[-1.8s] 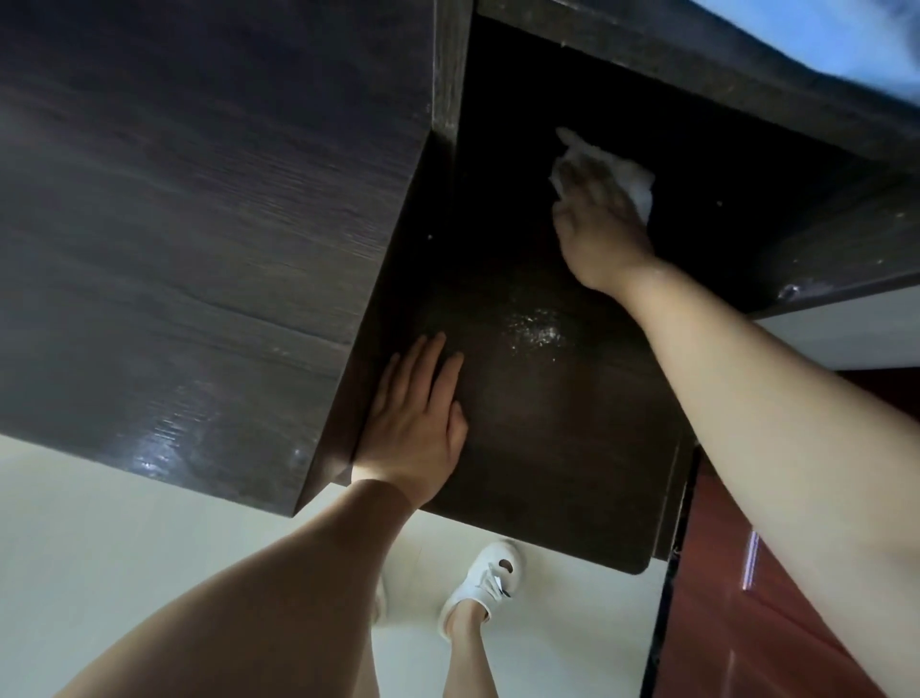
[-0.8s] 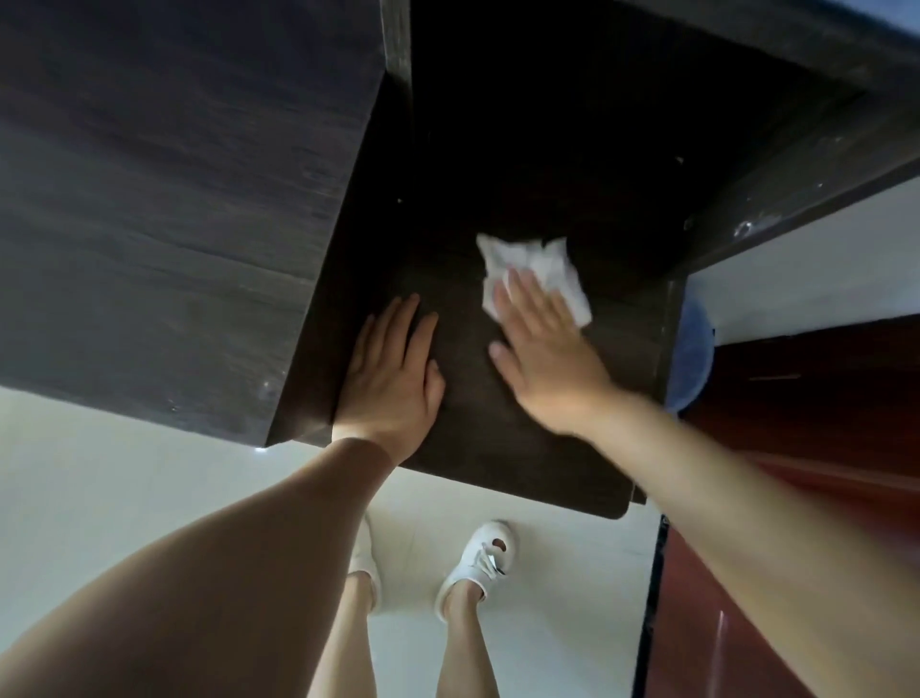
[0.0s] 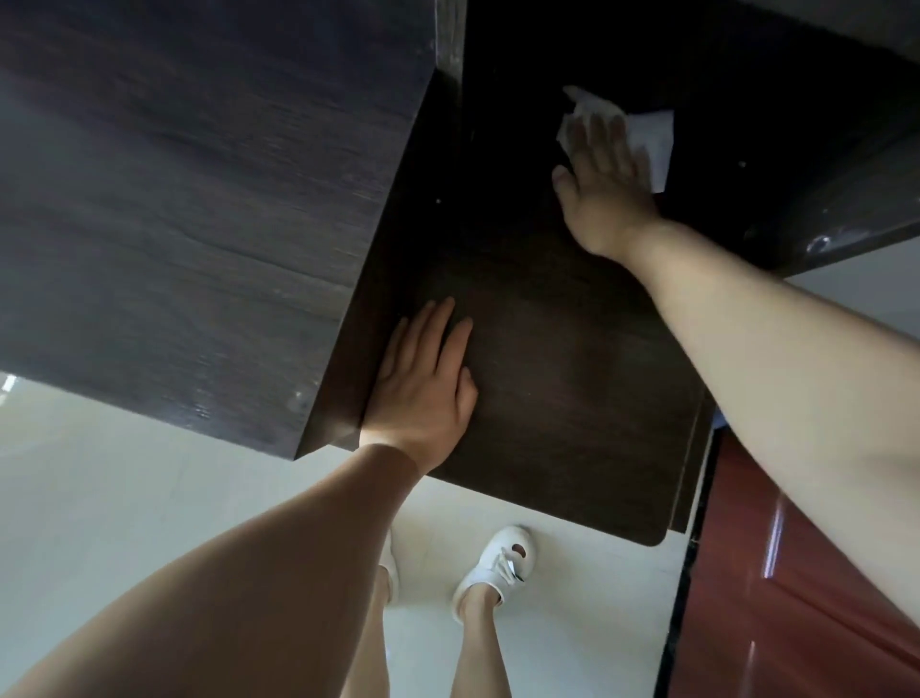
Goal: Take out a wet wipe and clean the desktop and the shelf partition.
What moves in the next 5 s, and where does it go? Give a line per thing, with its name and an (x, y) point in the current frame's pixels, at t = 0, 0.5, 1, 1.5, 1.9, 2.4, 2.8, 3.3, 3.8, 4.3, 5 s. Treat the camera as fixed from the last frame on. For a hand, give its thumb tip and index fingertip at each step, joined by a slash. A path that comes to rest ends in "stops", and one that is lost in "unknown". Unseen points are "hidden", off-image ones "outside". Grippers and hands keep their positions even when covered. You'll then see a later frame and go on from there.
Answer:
white wet wipe: (618, 140) (503, 252) (507, 252) (500, 282) (420, 445) (331, 426) (497, 478) (631, 370) (721, 351) (615, 243) (478, 324)
left hand: (462, 365)/(457, 317) (454, 396)/(453, 345) (297, 467)/(305, 416) (277, 456)/(262, 396) (264, 485)/(260, 402) (256, 488)/(271, 404) (272, 503)/(296, 441) (451, 394)/(452, 357) (465, 380)/(457, 343) (464, 380)/(458, 340) (394, 531)/(405, 480)
right hand: (559, 167)/(575, 120) (472, 306)/(467, 251) (466, 303)/(466, 249) (470, 332)/(464, 276) (369, 504)/(383, 441) (301, 485)/(300, 431) (457, 543)/(465, 476) (576, 419)/(591, 357) (664, 390)/(701, 345) (555, 284)/(571, 228) (432, 382)/(437, 325)

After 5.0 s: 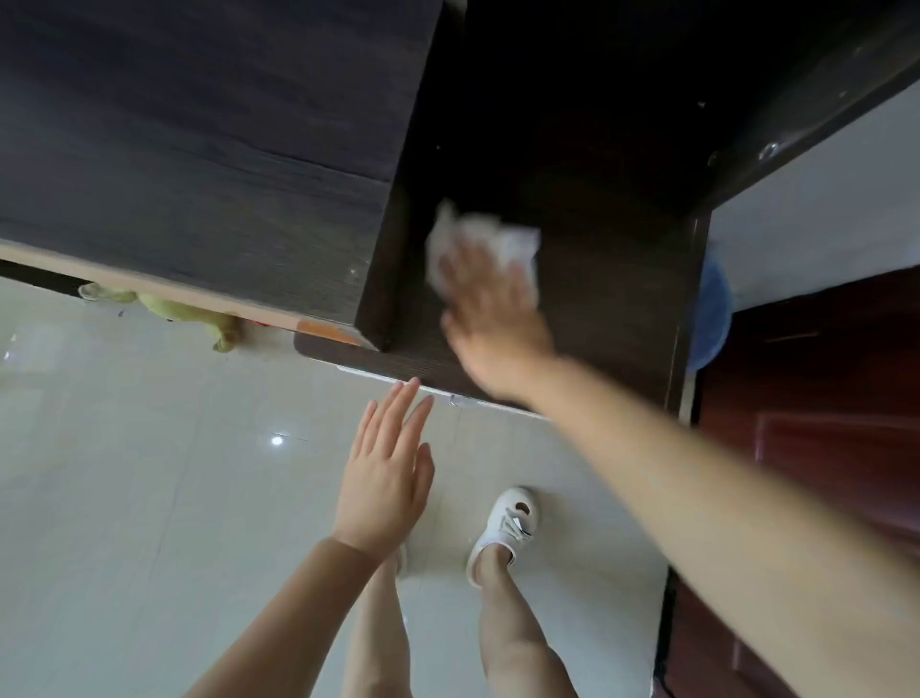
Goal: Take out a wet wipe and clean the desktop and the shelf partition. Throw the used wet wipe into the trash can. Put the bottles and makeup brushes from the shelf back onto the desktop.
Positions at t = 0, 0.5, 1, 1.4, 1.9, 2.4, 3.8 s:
white wet wipe: (483, 253) (565, 394) (837, 396) outside outside (730, 287) hidden
left hand: (422, 440)/(427, 398) (409, 427)/(423, 379) (620, 379)/(651, 308) outside (861, 362)/(839, 322) (682, 361)/(662, 371) unknown
right hand: (446, 308)/(445, 260) (538, 447)/(521, 409) (817, 449)/(835, 392) outside outside (731, 310)/(731, 285) unknown

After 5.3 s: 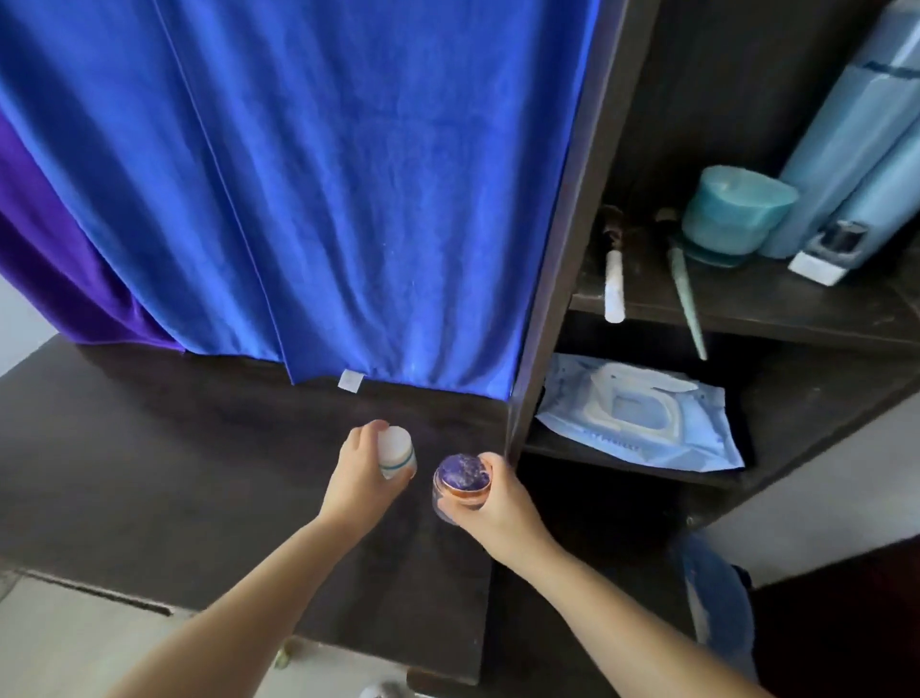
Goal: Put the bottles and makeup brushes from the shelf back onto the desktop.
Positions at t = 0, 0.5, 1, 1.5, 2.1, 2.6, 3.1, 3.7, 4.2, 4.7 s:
small white cream jar: (395, 452) (405, 413) stops
rose-gold lidded cream jar: (460, 486) (457, 420) hidden hidden (460, 420) stops
teal cream jar: (735, 214) (735, 214) (735, 214) (752, 203) (788, 210) (334, 397) (343, 434) hidden hidden (335, 427)
small square bottle with black cap: (828, 252) (828, 252) (828, 252) (832, 247) outside (430, 450) (414, 465) stops
white-handled makeup brush: (614, 268) (614, 268) (614, 268) (614, 268) (614, 268) (614, 268) (614, 268) (642, 249) (666, 233) (245, 417)
thin green makeup brush: (683, 288) (683, 288) (683, 288) (683, 288) (683, 288) (683, 288) (683, 288) (690, 301) (748, 285) (325, 433)
left hand: (414, 462)/(387, 425) (415, 424)/(401, 385) (541, 371)/(550, 339) (769, 237)/(718, 170) (808, 269)/(776, 121) (352, 421)/(333, 365) (354, 467)/(340, 401) (682, 223)/(685, 205) (635, 270)/(624, 260) (252, 410)/(237, 430)
right hand: (436, 504)/(467, 469) (429, 432)/(477, 405) (571, 434)/(550, 428) (815, 250)/(858, 231) (884, 271)/outside (406, 453)/(431, 435) (398, 474)/(424, 440) (719, 209)/(736, 199) (742, 245)/(744, 259) (307, 406)/(317, 401)

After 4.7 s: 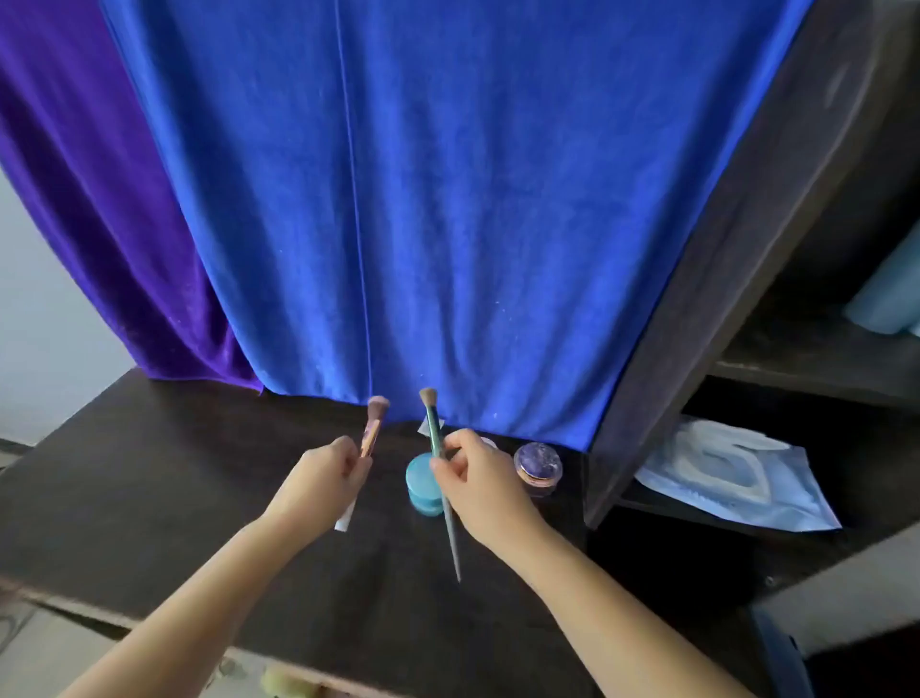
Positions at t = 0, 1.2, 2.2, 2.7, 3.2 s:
white-handled makeup brush: (361, 462) hidden (323, 480) stops
thin green makeup brush: (441, 481) hidden (374, 471) stops
tall blue capped bottle: (887, 288) (887, 288) (897, 279) (339, 286) (218, 390)
blue pump bottle: outside outside outside (453, 321) (262, 389)
left hand: (367, 455)/(353, 474) (878, 377)/(881, 373) outside/(914, 255) (318, 360)/(307, 291) (211, 417)/(202, 383)
right hand: (434, 454)/(438, 449) outside outside (421, 359)/(464, 318) (249, 416)/(272, 398)

